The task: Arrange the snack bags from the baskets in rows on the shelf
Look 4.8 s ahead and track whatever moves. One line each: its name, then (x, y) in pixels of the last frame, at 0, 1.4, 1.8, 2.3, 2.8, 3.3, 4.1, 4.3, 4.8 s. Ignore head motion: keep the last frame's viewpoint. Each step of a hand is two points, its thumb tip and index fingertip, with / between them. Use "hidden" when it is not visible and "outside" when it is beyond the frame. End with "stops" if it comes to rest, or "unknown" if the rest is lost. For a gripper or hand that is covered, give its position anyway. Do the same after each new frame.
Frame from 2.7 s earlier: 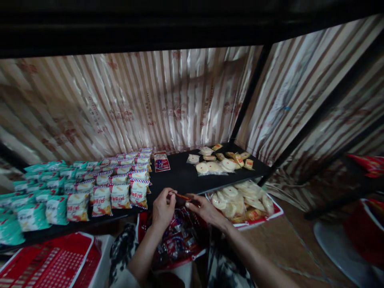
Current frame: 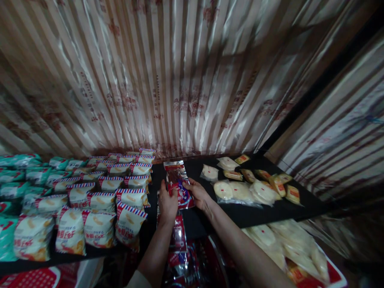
red and silver snack packet: (175, 226) (170, 214) (169, 227) (171, 234) (176, 238) (179, 234) (183, 184) (179, 183) (168, 175)
red and silver snack packet: (178, 184) (165, 169) stops
left hand: (175, 190)/(167, 180) (176, 213)/(174, 201) (174, 253)/(177, 235) (172, 266)/(177, 238) (173, 268)/(177, 237) (174, 236)/(170, 223) (187, 207)/(186, 193) (179, 202)/(175, 191) (168, 190)/(167, 181)
right hand: (181, 183)/(182, 180) (175, 181)/(173, 176) (179, 228)/(175, 217) (178, 224)/(181, 212) (180, 223)/(181, 224) (184, 212)/(186, 213) (183, 183)/(179, 188) (181, 178)/(179, 181) (172, 171)/(173, 172)

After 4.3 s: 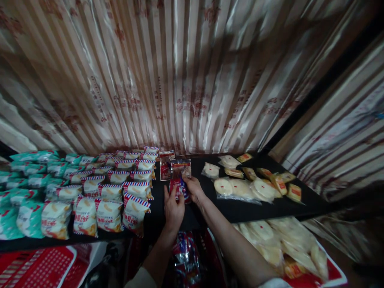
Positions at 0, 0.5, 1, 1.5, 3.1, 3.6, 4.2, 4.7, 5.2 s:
red and silver snack packet: (181, 178) (170, 171) stops
red and silver snack packet: hidden hidden hidden hidden hidden hidden (169, 270) (175, 250) (182, 208)
left hand: (179, 195)/(176, 185) (170, 184)/(170, 176) (170, 185)/(169, 177) (170, 183)/(169, 175) (163, 269)/(168, 265) unknown
right hand: (182, 174)/(180, 176) (174, 167)/(175, 168) (174, 168)/(176, 160) (167, 169)/(167, 164) (177, 239)/(171, 229) (179, 248)/(174, 247) (174, 259)/(170, 259) (187, 263)/(188, 240) (185, 223)/(187, 216)

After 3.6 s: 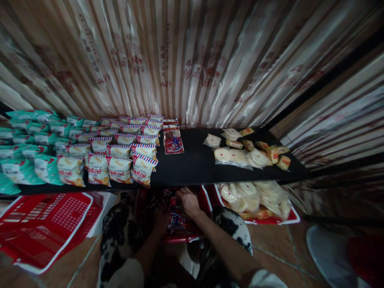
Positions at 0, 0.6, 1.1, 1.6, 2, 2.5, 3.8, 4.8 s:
red and silver snack packet: hidden (174, 222) (183, 211) (189, 171) (179, 159) (178, 159) (181, 163) (181, 163)
right hand: (180, 197)/(176, 197) (179, 201)/(175, 202) (190, 203)/(190, 190) (190, 178)/(190, 174) (183, 165)/(187, 157) (181, 168)/(182, 162) (181, 219)/(177, 207) (177, 219)/(177, 209)

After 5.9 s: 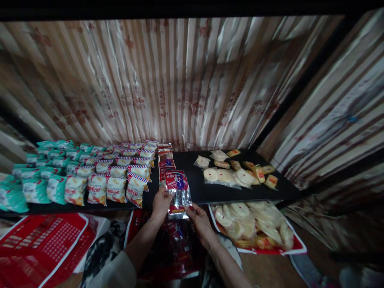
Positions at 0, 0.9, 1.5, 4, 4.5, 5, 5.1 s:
red and silver snack packet: (178, 194) (169, 155) (167, 155) (166, 150) stops
red and silver snack packet: hidden hidden hidden (170, 228) (172, 230) (173, 207) (174, 199)
left hand: (172, 191)/(172, 189) (168, 170)/(168, 162) (167, 168)/(168, 163) (171, 234)/(168, 231) (168, 245)/(166, 242) (169, 215)/(169, 214) (170, 206)/(170, 206)
right hand: (184, 205)/(182, 204) (170, 158)/(172, 156) (172, 157)/(173, 157) unknown

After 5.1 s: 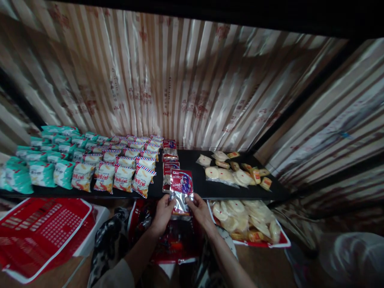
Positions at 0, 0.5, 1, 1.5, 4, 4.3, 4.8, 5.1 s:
red and silver snack packet: (181, 192) (176, 158) (172, 159) stops
red and silver snack packet: hidden hidden hidden hidden (173, 219) (173, 219) (179, 190) (175, 176)
left hand: (178, 198)/(176, 198) (171, 168)/(169, 159) (169, 169)/(168, 162) (168, 170)/(167, 163) (165, 229)/(169, 230) (167, 223)/(169, 227) (170, 194)/(167, 183) (169, 180)/(169, 173)
right hand: (186, 198)/(184, 195) (180, 162)/(181, 159) (177, 163)/(180, 158) (175, 164)/(177, 160) (176, 226)/(175, 224) (177, 232)/(178, 227) (186, 196)/(188, 194) (182, 177)/(183, 176)

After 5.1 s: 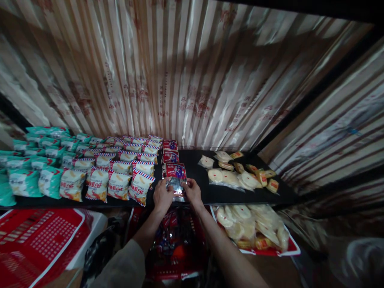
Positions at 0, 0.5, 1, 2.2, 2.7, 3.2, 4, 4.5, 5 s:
red and silver snack packet: hidden hidden hidden hidden (176, 222) (177, 230) (184, 228) (185, 166) (173, 150)

